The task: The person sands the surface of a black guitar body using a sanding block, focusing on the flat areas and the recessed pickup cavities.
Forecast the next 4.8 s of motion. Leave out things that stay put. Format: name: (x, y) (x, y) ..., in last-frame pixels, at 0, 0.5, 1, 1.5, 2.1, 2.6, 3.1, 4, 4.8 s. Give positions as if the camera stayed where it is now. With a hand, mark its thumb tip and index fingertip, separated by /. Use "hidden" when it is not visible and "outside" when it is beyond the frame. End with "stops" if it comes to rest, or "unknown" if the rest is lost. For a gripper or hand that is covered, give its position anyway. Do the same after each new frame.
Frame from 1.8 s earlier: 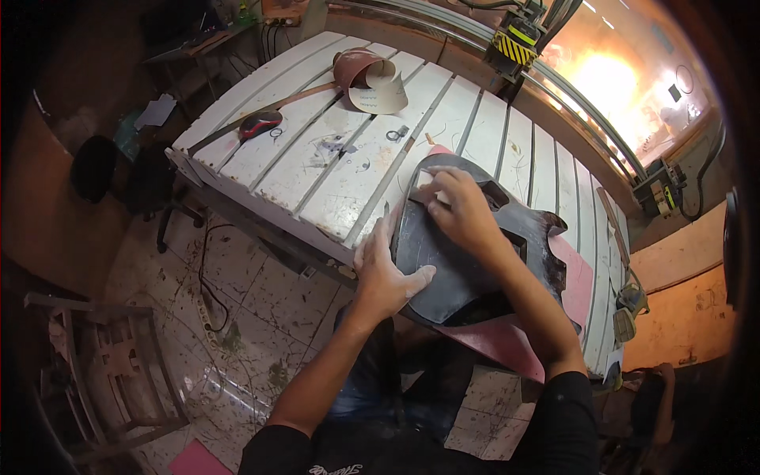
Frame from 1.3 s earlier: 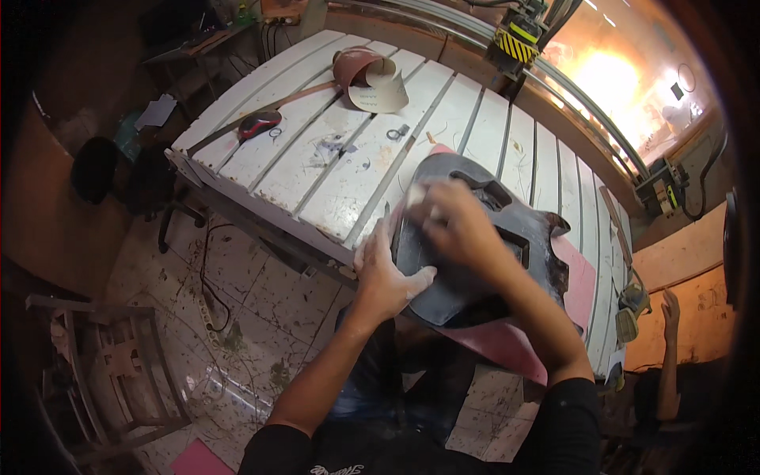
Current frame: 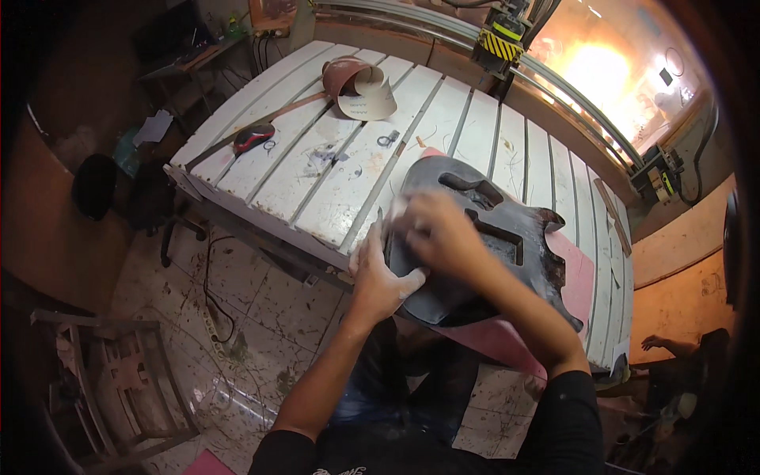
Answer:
black guitar body: (475, 245) (477, 247) (479, 248) (480, 246) (491, 257) (491, 257) (491, 257) (495, 253) (479, 244)
small white sanding block: (404, 214) (500, 224) (507, 236) (530, 277) (545, 352) (543, 361) (511, 367) (552, 341) (523, 267)
pink foam mat: (511, 290) (511, 290) (511, 290) (511, 290) (511, 290) (511, 290) (511, 290) (506, 306) (498, 299)
left hand: (424, 275)/(379, 219) (400, 231)/(387, 211) (397, 219)/(389, 202) (416, 230)/(391, 197) (478, 367)/(488, 323) (515, 370)/(523, 331) (498, 378)/(504, 353) (431, 298)/(435, 217) (479, 264)/(464, 229)
right hand: (412, 238)/(406, 226) (499, 234)/(502, 223) (501, 247)/(508, 236) (528, 293)/(535, 282) (555, 370)/(556, 351) (550, 376)/(551, 356) (516, 383)/(516, 360) (556, 344)/(557, 331) (519, 282)/(519, 275)

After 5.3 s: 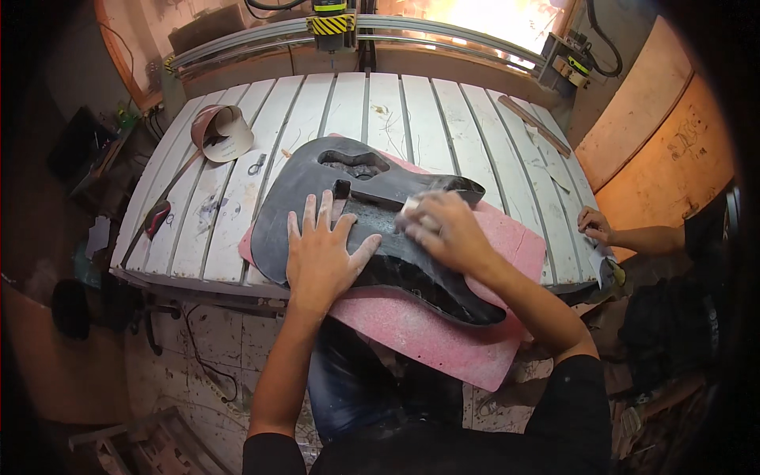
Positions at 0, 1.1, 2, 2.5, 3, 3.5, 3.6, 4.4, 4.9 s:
small white sanding block: (414, 213) (493, 191) (452, 287) (399, 211) (326, 287) (300, 353) (320, 277) (304, 355) (360, 245)
pink foam mat: (411, 266) (413, 272) (362, 277) stops
left hand: (376, 240)/(352, 216) (371, 247)/(347, 208) (344, 197)/(300, 160) (344, 193)/(299, 160) (319, 182)/(307, 162) (309, 184)/(307, 164) (307, 184)/(305, 164) (310, 181)/(306, 164) (324, 186)/(305, 163)
right hand: (421, 217)/(421, 207) (490, 187)/(487, 184) (458, 296)/(452, 286) (395, 231)/(391, 225) (338, 303)/(335, 294) (319, 351)/(309, 344) (336, 300)/(332, 292) (322, 367)/(308, 355) (363, 274)/(359, 260)

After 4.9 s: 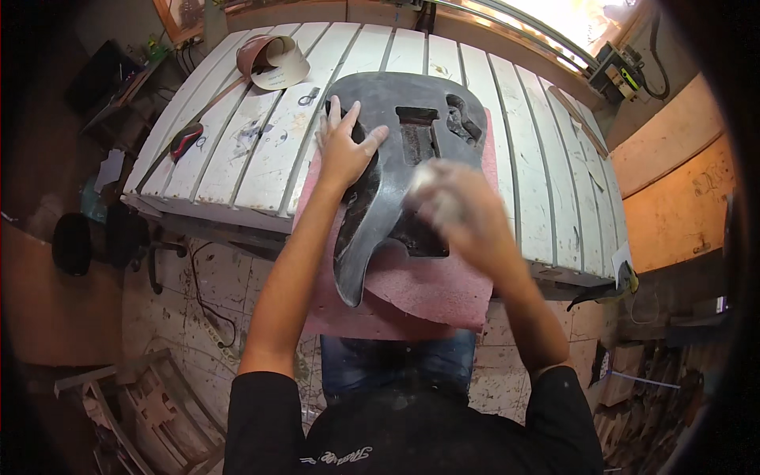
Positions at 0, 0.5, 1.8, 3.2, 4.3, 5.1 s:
small white sanding block: (427, 186) (460, 173) (452, 175) (414, 256) (447, 186) (520, 279)
right hand: (426, 217)/(425, 202) (450, 204)/(448, 190) (445, 197)/(450, 187) (427, 276)/(425, 261) (452, 213)/(458, 206) (522, 300)/(529, 290)

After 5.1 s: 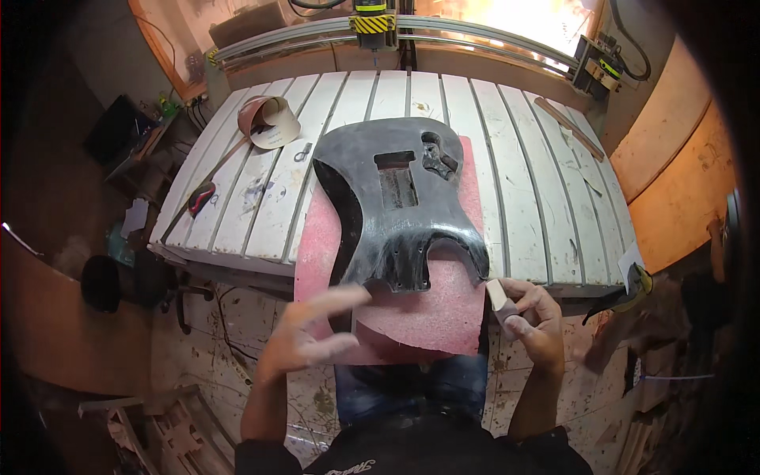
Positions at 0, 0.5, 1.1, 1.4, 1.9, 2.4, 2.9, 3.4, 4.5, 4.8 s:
black guitar body: (395, 209) (406, 200) (409, 197) (405, 191) (408, 183) (406, 191) (408, 203) (408, 205) (419, 189) (420, 186)
small white sanding block: (502, 302) (532, 289) (436, 351) (488, 292) (507, 273) (515, 229) (483, 245) (437, 298) (489, 337) (527, 316)
pink foam mat: (391, 256) (423, 259) (433, 253) (427, 242) (433, 231) (434, 229) (432, 231) (436, 227) (460, 219) (456, 219)
left hand: (358, 351)/(365, 292) (473, 355)/(451, 282) (332, 192)/(318, 169) (339, 222)/(317, 196) (380, 206)/(362, 180) (416, 232)/(371, 196) (406, 244)/(383, 216) (405, 277)/(392, 222) (397, 275)/(409, 229) (394, 272)/(408, 223)
right hand: (506, 321)/(514, 311) (535, 300)/(540, 296) (446, 377)/(449, 363) (496, 305)/(498, 299) (513, 267)/(511, 258) (512, 238)/(514, 231) (476, 264)/(486, 252) (437, 330)/(440, 298) (491, 339)/(504, 309) (547, 297)/(542, 266)

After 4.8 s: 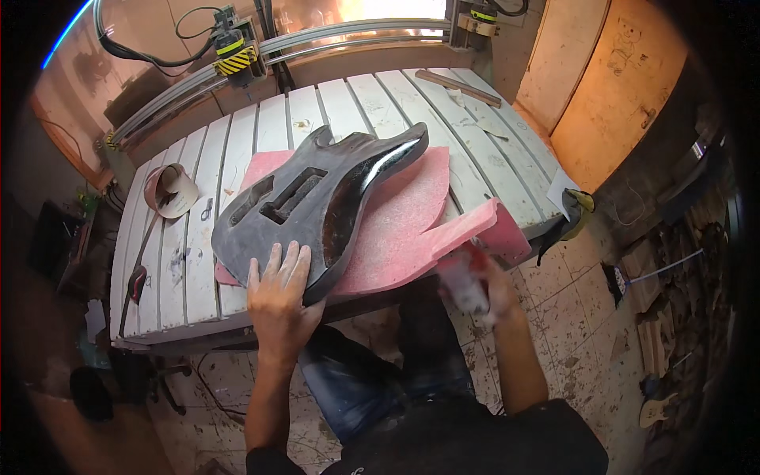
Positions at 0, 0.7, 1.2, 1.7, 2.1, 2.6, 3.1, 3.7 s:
small white sanding block: (463, 286) (520, 224) (341, 270) (346, 234) (398, 180) (411, 173) (382, 181) (346, 240)
left hand: (313, 295)/(304, 247) (328, 306)/(320, 261) (320, 286)/(309, 229) (324, 240)/(311, 216) (325, 235)/(314, 214) (323, 233)/(316, 213) (320, 233)/(315, 215) (314, 234)/(311, 218)
right hand: (473, 262)/(462, 233) (528, 211)/(528, 197) (347, 287)/(340, 270) (353, 245)/(351, 232) (391, 194)/(395, 187) (398, 189)/(403, 182) (371, 200)/(378, 191) (350, 251)/(355, 240)

